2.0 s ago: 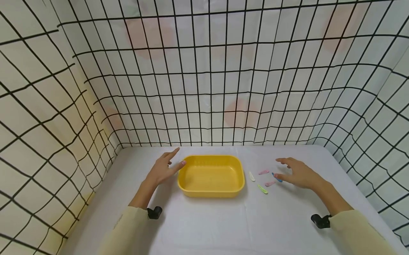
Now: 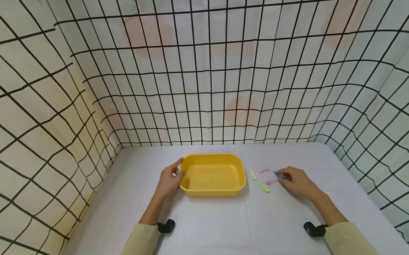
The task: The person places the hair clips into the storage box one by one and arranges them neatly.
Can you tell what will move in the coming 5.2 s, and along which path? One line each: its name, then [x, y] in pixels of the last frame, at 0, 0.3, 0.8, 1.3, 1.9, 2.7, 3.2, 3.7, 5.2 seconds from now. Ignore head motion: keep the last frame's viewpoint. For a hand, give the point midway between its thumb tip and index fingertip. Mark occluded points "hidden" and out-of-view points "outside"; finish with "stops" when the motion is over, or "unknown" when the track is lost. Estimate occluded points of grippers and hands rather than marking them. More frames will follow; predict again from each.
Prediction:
blue hair clip: [279, 176] [278, 174] [279, 172] [280, 172] [274, 168] [253, 162] [234, 163] [222, 163] [194, 174]
right hand: [280, 177] [280, 177] [282, 176] [283, 174] [277, 168] [256, 163] [238, 163] [226, 164] [198, 175]

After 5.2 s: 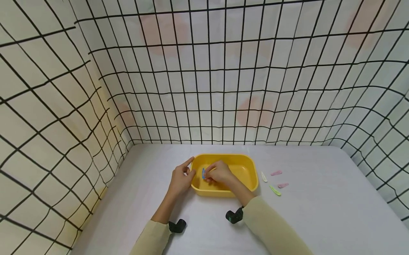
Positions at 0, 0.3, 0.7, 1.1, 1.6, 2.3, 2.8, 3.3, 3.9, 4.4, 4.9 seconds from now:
right hand: [208, 175] [207, 177] [205, 178] [205, 179] [212, 176] [234, 169] [254, 163] [275, 166] [286, 174] [289, 182] [286, 183]

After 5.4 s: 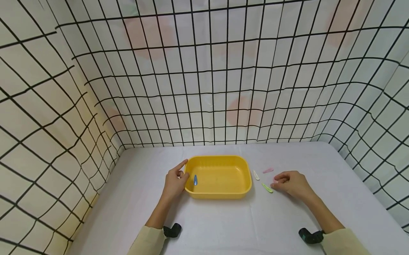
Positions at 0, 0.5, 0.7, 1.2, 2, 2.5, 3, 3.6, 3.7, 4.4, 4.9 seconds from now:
pink hair clip: [275, 182] [277, 182] [278, 180] [278, 178] [274, 170] [263, 165] [250, 163] [229, 163] [225, 163] [211, 169] [205, 174]
right hand: [275, 182] [278, 181] [279, 180] [281, 178] [277, 170] [265, 163] [254, 161] [233, 162] [230, 163] [214, 168] [208, 173]

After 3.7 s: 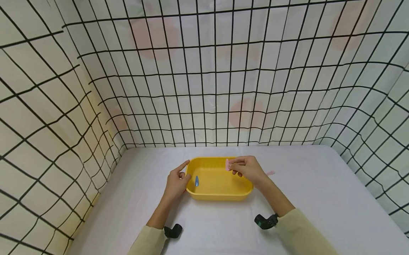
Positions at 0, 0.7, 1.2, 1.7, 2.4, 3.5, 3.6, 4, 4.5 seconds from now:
pink hair clip: [227, 165] [212, 170] [206, 176] [203, 180] stops
right hand: [232, 165] [216, 170] [209, 175] [207, 179] [206, 180] [215, 175] [217, 175] [226, 170] [245, 166]

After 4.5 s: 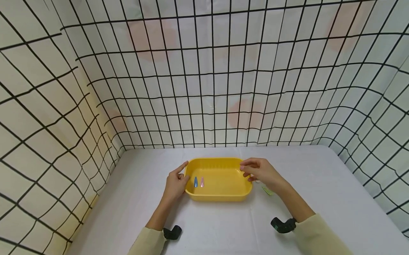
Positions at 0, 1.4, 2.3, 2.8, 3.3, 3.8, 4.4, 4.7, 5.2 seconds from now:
pink hair clip: [268, 173] [268, 173] [268, 173] [271, 173] [271, 172] [271, 171] [268, 169] [265, 169] [253, 168]
right hand: [243, 166] [274, 171] [270, 174] [273, 173] [273, 173] [274, 170] [270, 167] [267, 166] [255, 166]

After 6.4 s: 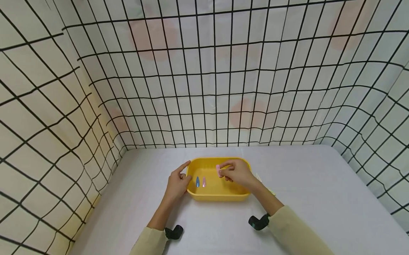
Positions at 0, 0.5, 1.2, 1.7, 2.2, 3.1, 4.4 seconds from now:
pink hair clip: [219, 170] [215, 172] [211, 178] [210, 181] stops
right hand: [222, 170] [218, 172] [215, 178] [213, 180] [213, 181] [223, 172] [266, 174]

